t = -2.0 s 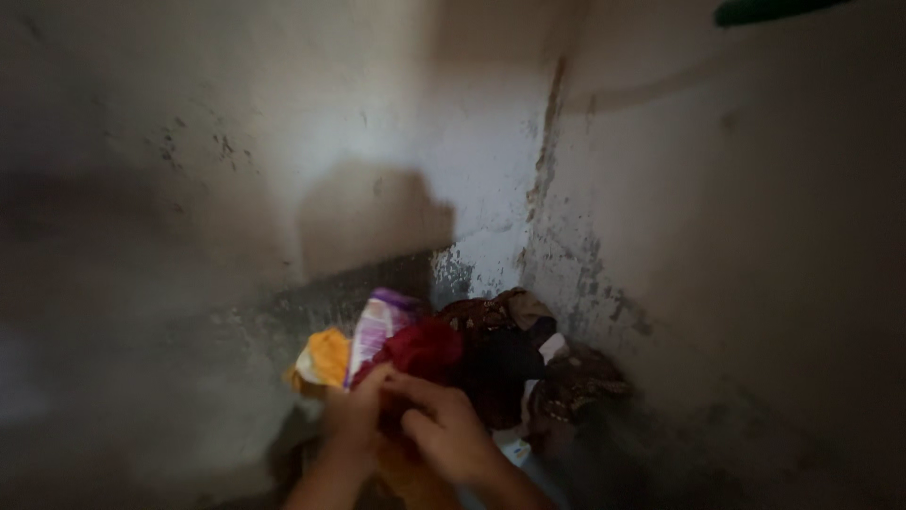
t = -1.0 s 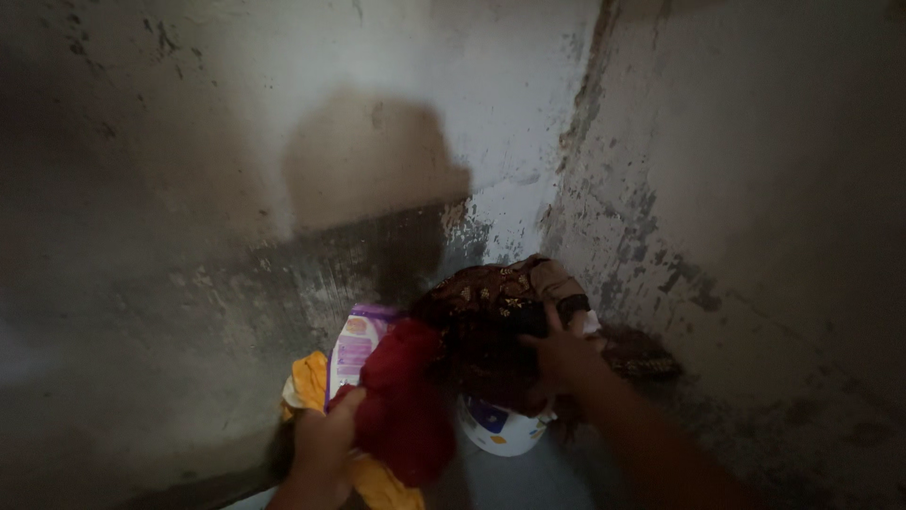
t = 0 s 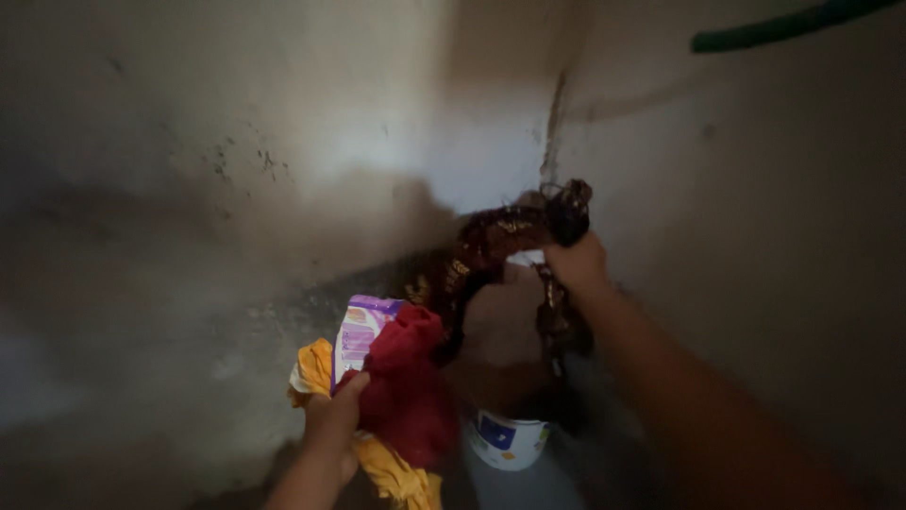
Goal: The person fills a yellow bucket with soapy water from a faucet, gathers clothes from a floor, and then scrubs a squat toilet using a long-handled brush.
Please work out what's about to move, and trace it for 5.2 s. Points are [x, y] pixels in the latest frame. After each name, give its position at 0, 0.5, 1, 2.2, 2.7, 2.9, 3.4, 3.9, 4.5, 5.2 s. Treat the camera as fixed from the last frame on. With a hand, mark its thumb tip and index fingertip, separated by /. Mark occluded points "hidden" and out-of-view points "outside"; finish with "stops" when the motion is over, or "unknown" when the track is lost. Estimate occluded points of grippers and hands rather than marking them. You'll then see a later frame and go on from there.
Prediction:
bundle of red and yellow clothes with purple packet: [382, 394] [396, 407] [413, 417] [442, 389] [442, 407] [440, 414] [433, 356] [446, 389] outside outside
dark brown patterned clothes: [510, 305] [506, 370] [503, 385] [516, 399] [517, 414] [516, 415] [531, 352] [530, 380] outside outside
left hand: [365, 376]/[361, 373] [381, 387]/[369, 386] [402, 417]/[375, 406] [433, 369]/[424, 364] [435, 394]/[405, 404] [432, 399]/[415, 407] [420, 350]/[414, 333] [431, 379]/[431, 364] outside/[582, 497] outside
right hand: [550, 249]/[558, 248] [507, 310]/[514, 311] [512, 376]/[519, 377] [522, 386]/[527, 391] [523, 398]/[526, 404] [522, 400]/[526, 407] [521, 310]/[518, 319] [526, 442]/[524, 452] outside outside

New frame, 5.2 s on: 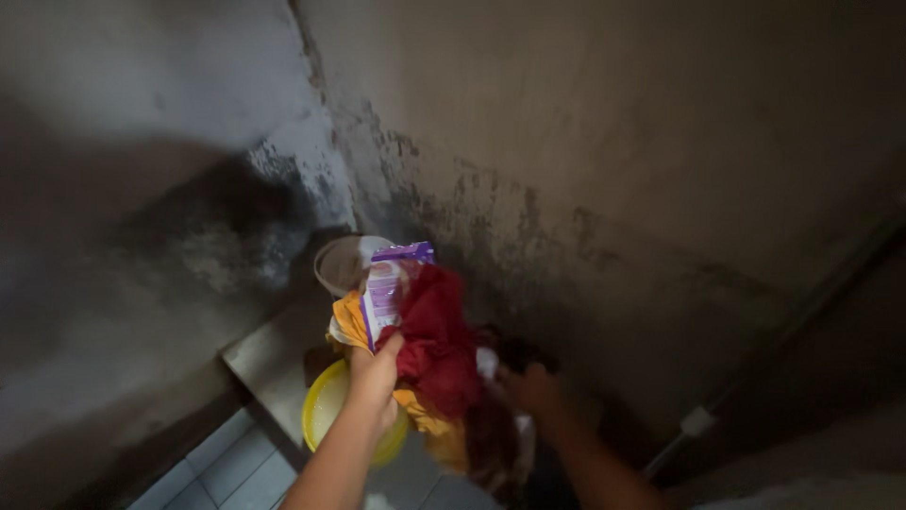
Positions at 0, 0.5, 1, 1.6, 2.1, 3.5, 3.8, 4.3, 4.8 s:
bundle of red and yellow clothes with purple packet: [415, 344] [463, 355] [461, 399] [467, 395] [472, 384] hidden hidden hidden hidden
dark brown patterned clothes: [503, 418] [469, 431] [469, 431] [491, 412] [503, 425] hidden hidden hidden hidden
left hand: [398, 335]/[388, 313] [437, 345]/[444, 348] [444, 413]/[397, 446] [447, 384]/[447, 383] [451, 379]/[452, 386] unknown
right hand: [500, 365]/[520, 374] [467, 337]/[479, 315] [478, 391]/[511, 365] [485, 374]/[509, 383] [496, 373]/[507, 383] unknown

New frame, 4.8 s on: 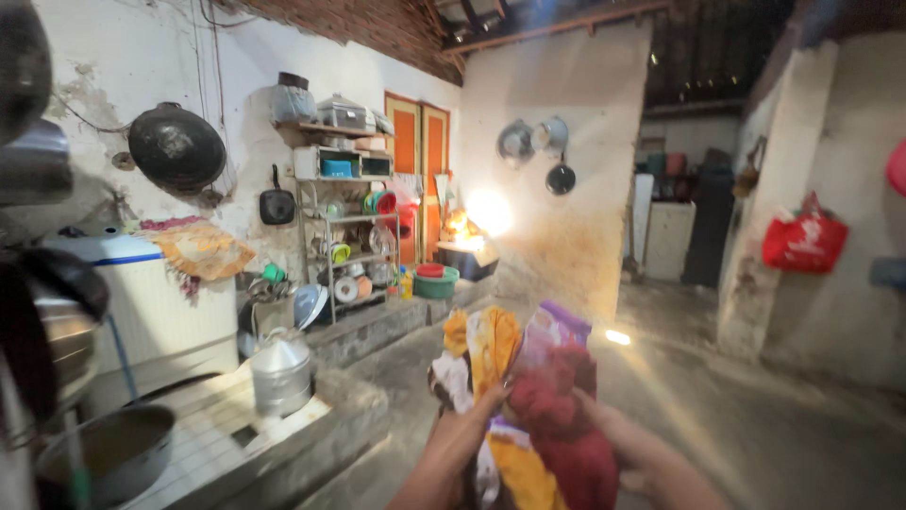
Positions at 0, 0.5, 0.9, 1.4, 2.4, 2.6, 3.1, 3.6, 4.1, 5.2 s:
bundle of red and yellow clothes with purple packet: [527, 404] [505, 324] [522, 307] [524, 279] [517, 249] [512, 243] [497, 234] [484, 229] [465, 223] [427, 267]
dark brown patterned clothes: [474, 460] [467, 332] [501, 339] [510, 304] [509, 263] [507, 257] [495, 248] [486, 240] [470, 235] [433, 271]
left hand: [500, 389]/[493, 385] [493, 314]/[482, 301] [508, 279]/[503, 292] [511, 254]/[510, 271] [508, 231]/[508, 237] [506, 228]/[505, 235] [493, 221]/[491, 227] [481, 220]/[477, 227] [464, 216]/[458, 221] [429, 266]/[425, 272]
right hand: [572, 391]/[544, 402] [537, 306]/[521, 312] [538, 289]/[525, 299] [534, 261]/[526, 269] [522, 236]/[518, 241] [518, 231]/[514, 237] [502, 224]/[498, 229] [487, 220]/[484, 224] [468, 217]/[465, 220] [431, 268]/[426, 264]

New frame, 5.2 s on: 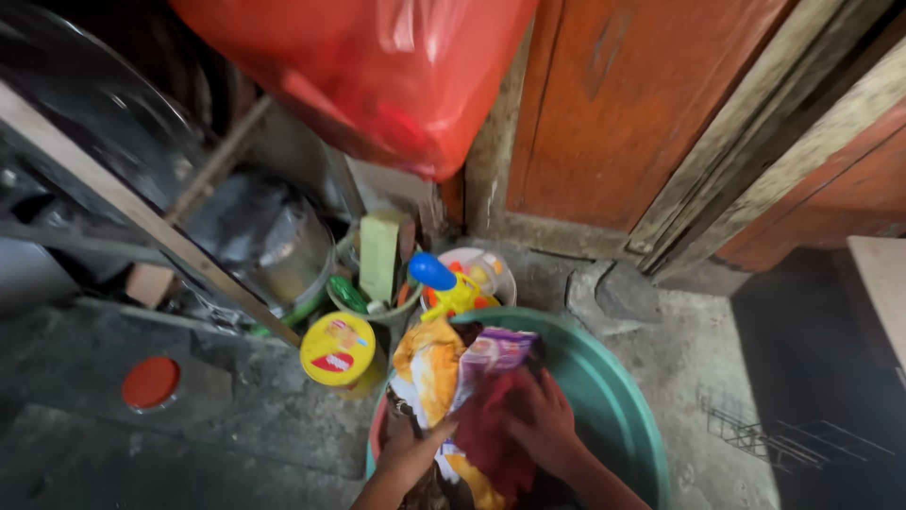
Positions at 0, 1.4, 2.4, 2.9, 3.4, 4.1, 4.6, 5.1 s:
bundle of red and yellow clothes with purple packet: [470, 404] outside hidden hidden hidden hidden hidden hidden
dark brown patterned clothes: [425, 475] outside hidden hidden hidden hidden hidden hidden
left hand: [453, 424]/[431, 410] outside unknown
right hand: [503, 419]/[525, 364] outside unknown

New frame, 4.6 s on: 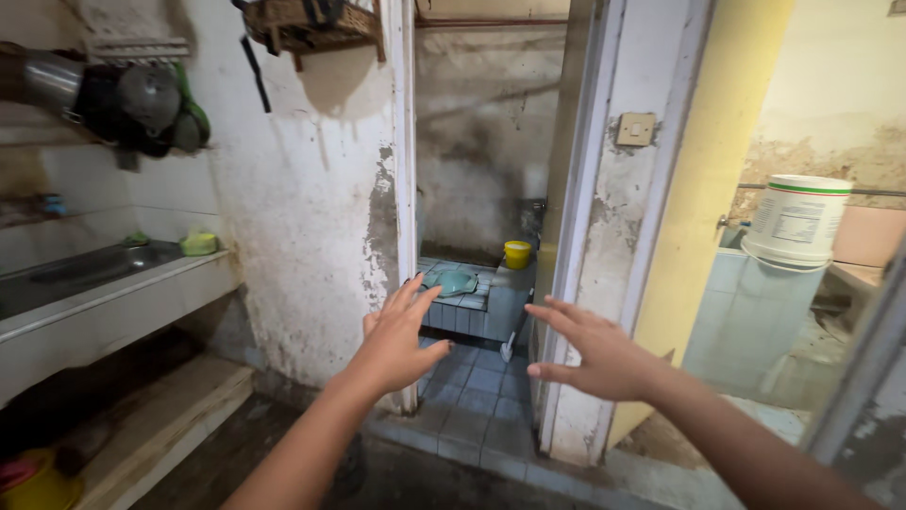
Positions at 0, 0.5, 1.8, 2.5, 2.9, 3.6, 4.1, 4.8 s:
red toothbrush: hidden hidden hidden hidden hidden [535, 227] [549, 235] [565, 230]
left hand: [444, 352]/[435, 291] [455, 244]/[451, 213] [492, 204]/[491, 194] [483, 204]/[484, 197] [502, 215]/[506, 209] [516, 210]/[519, 203] [526, 216]/[529, 210] [533, 232]/[533, 229]
right hand: [532, 375]/[527, 305] [485, 247]/[488, 223] [495, 201]/[495, 193] [490, 208]/[493, 203] [518, 232]/[525, 227] [536, 230]/[543, 225] [543, 240]/[550, 239] [553, 229]/[559, 233]

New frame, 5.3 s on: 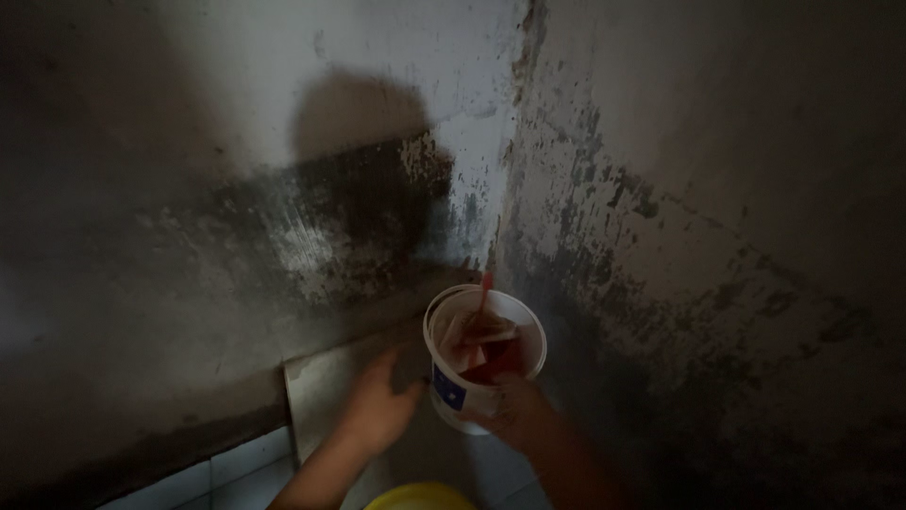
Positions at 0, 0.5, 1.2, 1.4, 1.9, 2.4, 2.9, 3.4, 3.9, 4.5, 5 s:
yellow bucket: [419, 499] [419, 499] outside outside outside outside outside outside outside [440, 481] outside
left hand: [419, 385]/[393, 351] [402, 415]/[384, 369] outside outside outside outside outside outside outside outside outside
right hand: [476, 384]/[471, 358] [483, 357]/[480, 352] outside outside outside/[220, 509] outside/[110, 507] [124, 466]/[152, 473] [198, 428]/[218, 433] [307, 395]/[321, 397] [497, 480]/[517, 443] outside

